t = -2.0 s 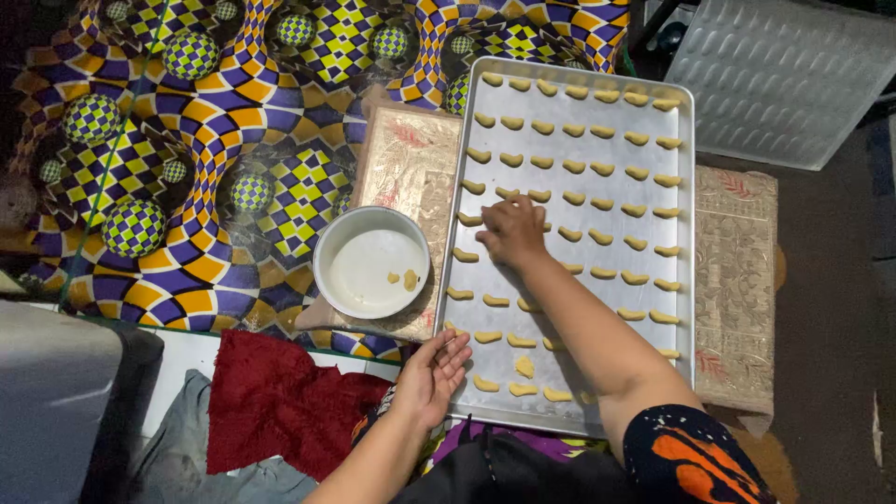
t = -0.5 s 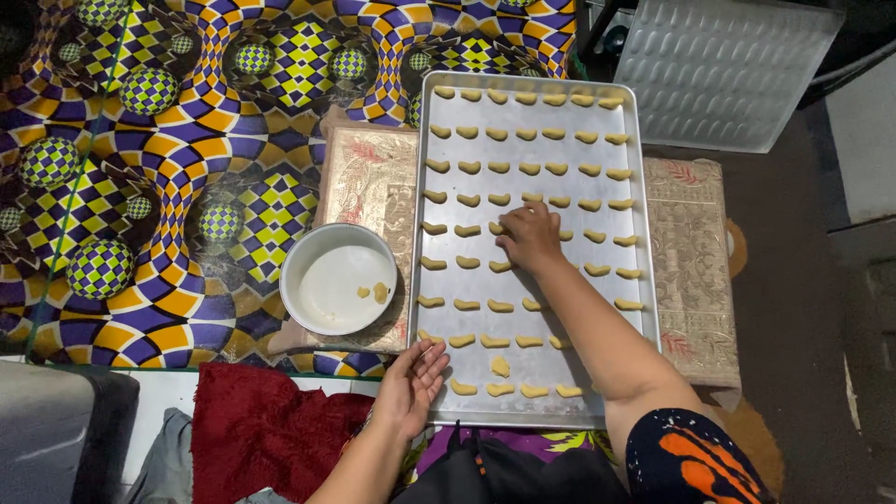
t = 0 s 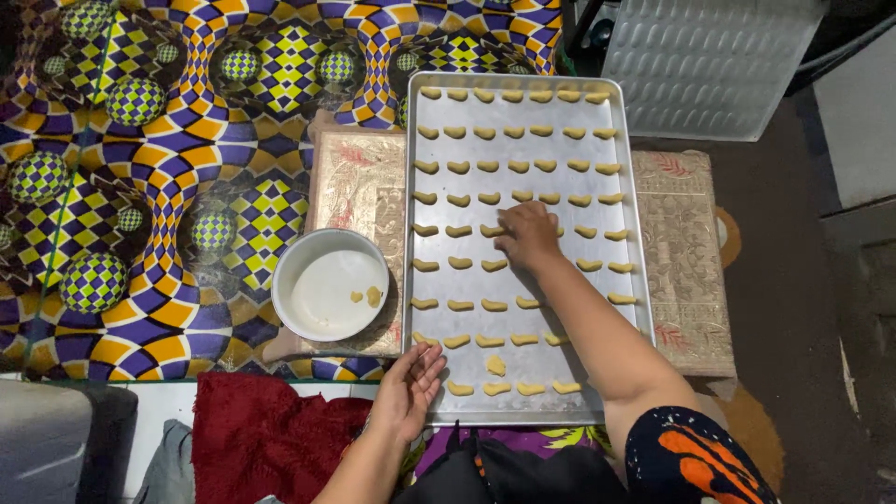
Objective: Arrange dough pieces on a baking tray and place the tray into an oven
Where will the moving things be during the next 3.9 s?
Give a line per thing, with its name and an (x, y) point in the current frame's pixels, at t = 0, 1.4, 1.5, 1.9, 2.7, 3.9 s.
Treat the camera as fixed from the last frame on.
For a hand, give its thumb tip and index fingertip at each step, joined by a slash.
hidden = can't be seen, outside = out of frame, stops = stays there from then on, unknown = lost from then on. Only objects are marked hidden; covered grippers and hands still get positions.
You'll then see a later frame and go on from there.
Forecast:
left hand: (415, 349)/(428, 346) (420, 335)/(414, 316) (422, 332)/(410, 309) (443, 334)/(430, 308) (429, 326)/(427, 310) (451, 348)/(453, 336)
right hand: (497, 242)/(497, 215) (581, 241)/(578, 230) (583, 244)/(584, 220) (609, 247)/(609, 230) (589, 272)/(592, 254) (483, 368)/(490, 359)

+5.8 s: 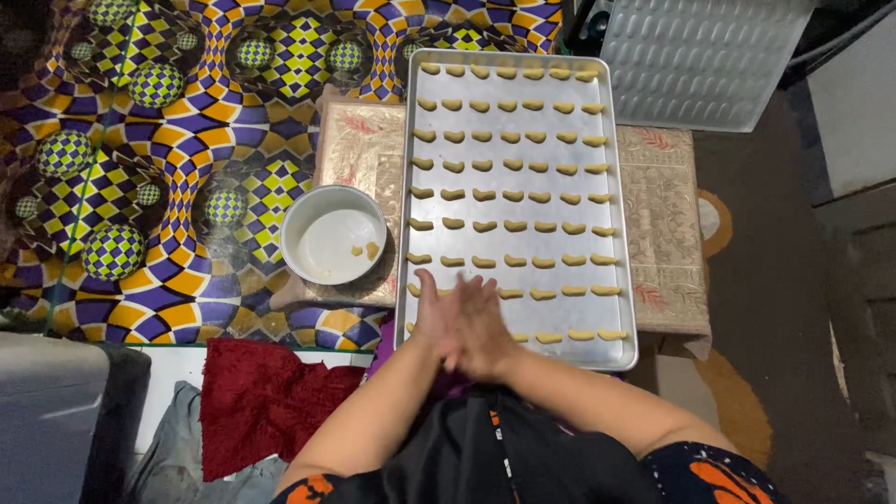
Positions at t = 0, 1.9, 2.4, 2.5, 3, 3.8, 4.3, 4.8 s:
left hand: (415, 270)/(489, 275) (414, 274)/(479, 279) (426, 279)/(499, 289) (434, 277)/(500, 289) (409, 278)/(479, 275) (418, 280)/(465, 287) (418, 287)/(480, 274) (436, 274)/(497, 265)
right hand: (449, 366)/(458, 283) (438, 370)/(456, 284) (447, 328)/(470, 264) (438, 341)/(453, 276) (431, 382)/(437, 300) (436, 376)/(443, 298) (452, 289)/(492, 251) (458, 337)/(485, 267)

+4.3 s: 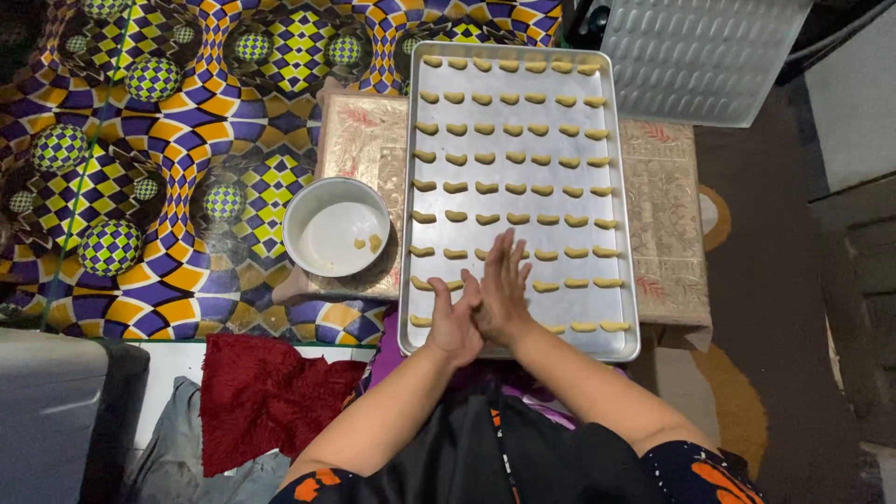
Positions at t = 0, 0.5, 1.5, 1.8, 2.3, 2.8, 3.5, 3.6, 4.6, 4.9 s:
yellow dough piece: hidden hidden (481, 308) (479, 315) (471, 314) (469, 323) (498, 269) (513, 232) (503, 171) (503, 171)
left hand: (421, 275)/(482, 263) (439, 262)/(499, 254) (430, 275)/(490, 264) (452, 269)/(475, 263) (448, 272)/(478, 269) (464, 278)/(483, 280) (459, 276)/(443, 239) (441, 273)/(429, 237) (441, 280)/(424, 245) (442, 283)/(434, 255)
right hand: (455, 279)/(494, 240) (460, 325)/(487, 256) (480, 316)/(480, 302) (475, 319)/(473, 301) (470, 319)/(471, 302) (466, 329)/(465, 316) (501, 273)/(501, 267) (518, 237)/(517, 232) (531, 195)/(531, 176) (545, 277)/(545, 270)

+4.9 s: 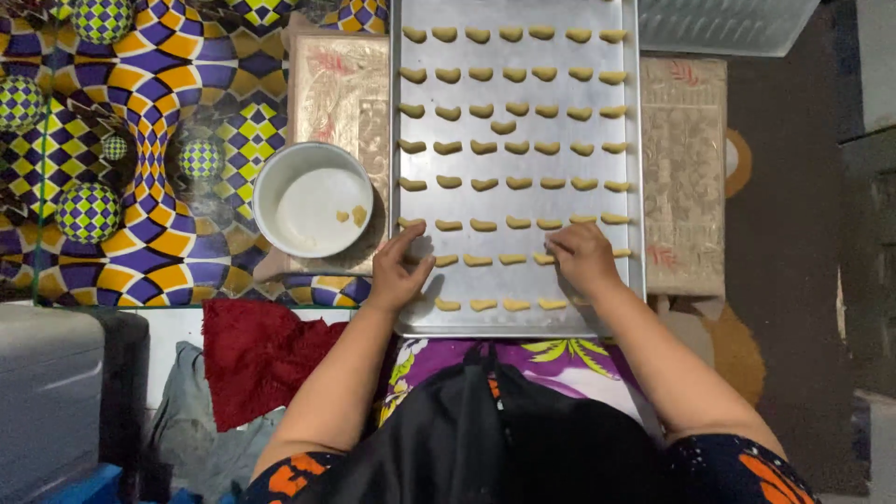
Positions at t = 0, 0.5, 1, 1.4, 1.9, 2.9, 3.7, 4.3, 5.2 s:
clump of yellow dough scraps: (354, 216) (354, 216) (354, 216) (354, 216) (374, 234) (422, 278) (502, 312) (496, 303) (488, 291)
left hand: (433, 258)/(423, 228) (412, 309)/(415, 288) (410, 295)/(413, 297) (419, 299)/(420, 287) (426, 308)/(417, 290) (388, 242)/(431, 239) (472, 244)/(542, 266) (448, 239)/(534, 256) (477, 242)/(510, 242)
right hand: (546, 244)/(546, 238) (509, 313)/(508, 293) (477, 318)/(482, 298) (465, 301)/(467, 286) (363, 218)/(340, 213) (428, 274)/(423, 256) (506, 313)/(499, 309) (482, 322)/(473, 254) (483, 308)/(484, 290)

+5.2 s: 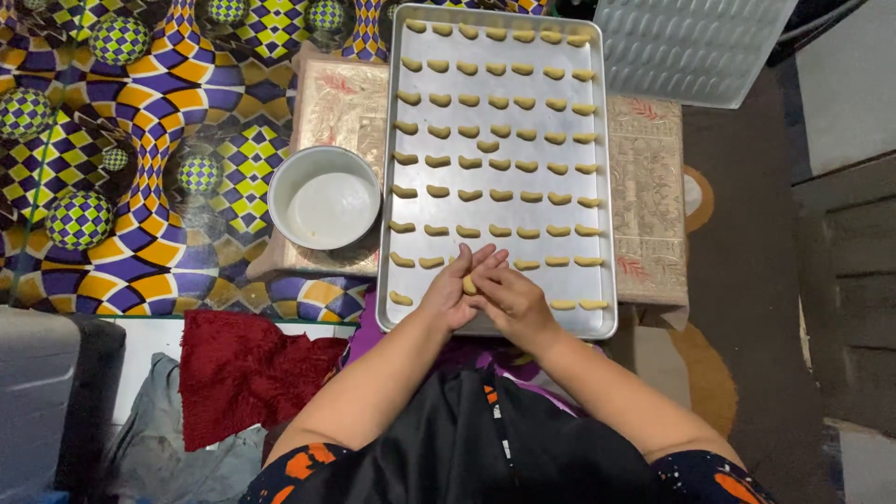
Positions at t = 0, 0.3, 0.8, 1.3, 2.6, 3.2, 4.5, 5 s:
clump of yellow dough scraps: (470, 284) (468, 283) (465, 282) (453, 276) hidden hidden hidden hidden
left hand: (462, 243)/(492, 247) (459, 252)/(482, 256) (461, 250)/(475, 248) (407, 231)/(472, 232) (428, 245)/(495, 257) (444, 281)/(464, 250) (447, 255)/(497, 269) (491, 285)/(497, 242)
right hand: (465, 299)/(466, 280) (457, 295)/(450, 294) (471, 274)/(475, 258) (523, 290)/(524, 288) (449, 324)/(469, 257) (436, 328)/(463, 247) (448, 299)/(478, 235) (439, 323)/(463, 246)

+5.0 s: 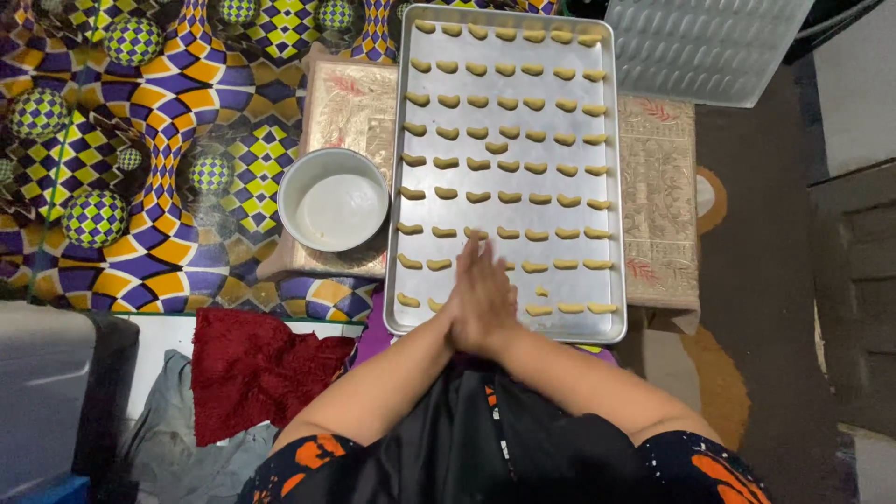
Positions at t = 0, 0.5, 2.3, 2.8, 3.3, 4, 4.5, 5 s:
left hand: (497, 291)/(504, 248) (433, 236)/(490, 250) (479, 274)/(498, 250) (422, 245)/(484, 250) (429, 250)/(494, 231) (409, 244)/(489, 242) (456, 240)/(482, 230) (475, 233)/(491, 234)
right hand: (446, 329)/(470, 252) (448, 328)/(474, 256) (454, 291)/(484, 234) (462, 274)/(483, 238) (443, 319)/(487, 235) (483, 283)/(491, 254) (476, 296)/(470, 290) (479, 286)/(478, 272)

